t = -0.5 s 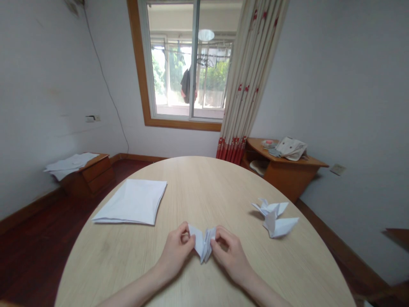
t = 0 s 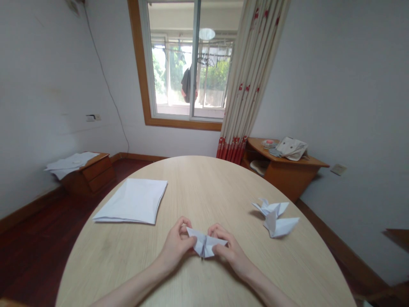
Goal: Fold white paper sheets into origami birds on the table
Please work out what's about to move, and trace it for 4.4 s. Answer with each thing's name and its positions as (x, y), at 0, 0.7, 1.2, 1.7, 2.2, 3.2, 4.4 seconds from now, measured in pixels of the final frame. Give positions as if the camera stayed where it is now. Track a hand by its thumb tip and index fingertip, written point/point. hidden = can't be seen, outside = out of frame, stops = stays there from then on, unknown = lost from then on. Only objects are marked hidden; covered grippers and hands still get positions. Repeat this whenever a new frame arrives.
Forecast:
white origami bird: (204, 245) (205, 232) (205, 223) (205, 223) (205, 227) (207, 228) (207, 238)
left hand: (197, 240)/(189, 231) (194, 221)/(190, 230) (185, 216)/(187, 224) (184, 216)/(184, 226) (184, 220)/(187, 231) (191, 224)/(186, 244) (191, 231)/(202, 221)
right hand: (214, 248)/(219, 250) (215, 225)/(219, 234) (223, 218)/(225, 229) (222, 217)/(226, 228) (224, 217)/(223, 224) (220, 227)/(219, 229) (220, 228)/(216, 230)

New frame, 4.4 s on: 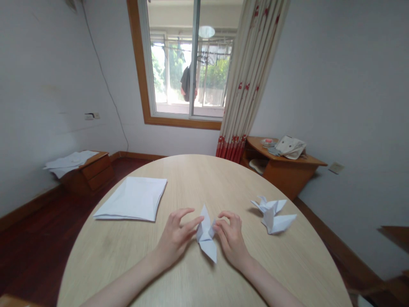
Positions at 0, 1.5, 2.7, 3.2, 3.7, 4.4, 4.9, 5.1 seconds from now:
white origami bird: (206, 235) (204, 238) (224, 234) (259, 221) (272, 236) stops
left hand: (191, 228)/(201, 218) (195, 228)/(196, 233) (220, 227)/(219, 217) (238, 226)/(235, 230) (249, 240)/(252, 243) (255, 235)/(254, 234) (257, 225)/(255, 228) (254, 221)/(252, 225)
right hand: (219, 225)/(215, 227) (216, 229)/(213, 231) (241, 210)/(236, 212) (286, 208)/(286, 205) (295, 225)/(296, 225) (297, 223)/(295, 223) (298, 219)/(295, 218) (299, 216)/(294, 215)

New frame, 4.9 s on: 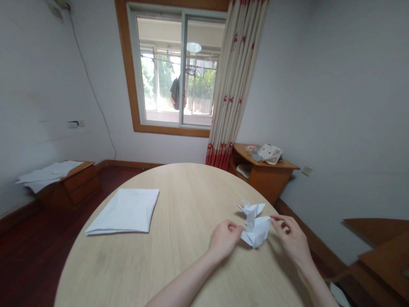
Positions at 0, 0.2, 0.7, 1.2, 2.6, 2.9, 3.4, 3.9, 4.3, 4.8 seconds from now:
creased white paper sheet: (127, 210) (127, 210) (127, 210) (127, 210) (133, 209) (135, 208) (135, 204) (146, 200) (171, 204) (188, 222)
left hand: (240, 227)/(239, 230) (238, 224)/(236, 228) (202, 204)/(203, 206) (144, 195)/(145, 193) (117, 213)/(108, 207) (116, 213)/(115, 206) (114, 207)/(115, 201) (125, 204)/(129, 194) (152, 211)/(157, 202) (170, 222)/(171, 226)
right hand: (272, 219)/(270, 219) (272, 217)/(270, 216) (245, 196)/(242, 193) (187, 189)/(183, 187) (150, 224)/(148, 206) (149, 224)/(144, 208) (150, 222)/(144, 208) (161, 218)/(156, 205) (188, 220)/(183, 206) (210, 231)/(205, 218)

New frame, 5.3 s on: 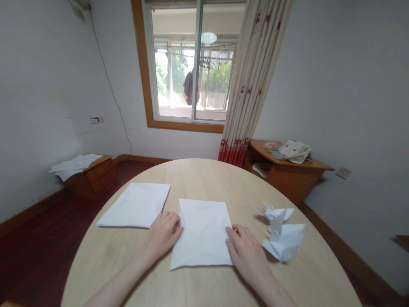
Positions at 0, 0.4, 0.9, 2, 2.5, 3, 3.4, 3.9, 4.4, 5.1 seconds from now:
creased white paper sheet: (203, 231) (202, 233) (204, 239) (203, 236) (203, 237) (202, 241) (200, 245) (199, 249) (201, 247) (202, 241)
left hand: (180, 226)/(178, 228) (180, 226)/(186, 223) (182, 229)/(186, 226) (178, 228)/(181, 205) (176, 225)/(166, 195) (178, 220)/(179, 216) (178, 222)/(180, 229) (180, 227)/(187, 245) (195, 245)/(198, 234) (200, 245)/(202, 225)
right hand: (231, 239)/(225, 231) (229, 240)/(224, 234) (230, 236)/(223, 238) (228, 230)/(227, 210) (230, 231)/(234, 206) (232, 231)/(228, 212) (233, 236)/(229, 218) (224, 249)/(212, 236) (210, 250)/(204, 237) (209, 244)/(203, 226)

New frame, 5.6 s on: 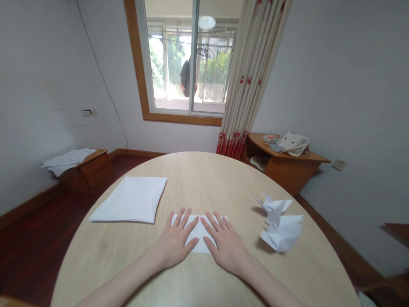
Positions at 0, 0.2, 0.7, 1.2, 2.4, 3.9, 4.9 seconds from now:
left hand: (198, 238)/(198, 218) (198, 238)/(197, 217) (196, 238)/(184, 214) (197, 243)/(196, 218) (193, 250)/(196, 230) (175, 214)/(181, 197) (184, 233)/(191, 227)
right hand: (204, 237)/(200, 218) (204, 238)/(202, 218) (203, 236)/(219, 217) (204, 235)/(215, 213) (204, 247)/(202, 225) (214, 229)/(206, 220) (220, 224)/(212, 218)

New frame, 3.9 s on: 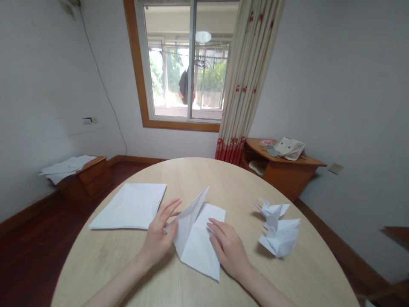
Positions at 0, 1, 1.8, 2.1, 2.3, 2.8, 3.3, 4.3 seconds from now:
creased white paper sheet: (197, 235) (202, 234) (200, 249) (199, 257) (200, 258) (202, 259) (201, 259) (201, 246)
left hand: (175, 220)/(181, 203) (184, 239)/(191, 233) (186, 238)/(193, 232) (189, 246)/(193, 225) (190, 249)/(192, 219) (189, 251)/(190, 217) (190, 248)/(190, 213) (176, 225)/(187, 205)
right hand: (214, 235)/(205, 225) (220, 229)/(212, 224) (213, 240)/(206, 228) (210, 248)/(205, 234) (209, 247)/(206, 229) (211, 248)/(211, 212) (210, 247)/(214, 210) (216, 228)/(216, 209)

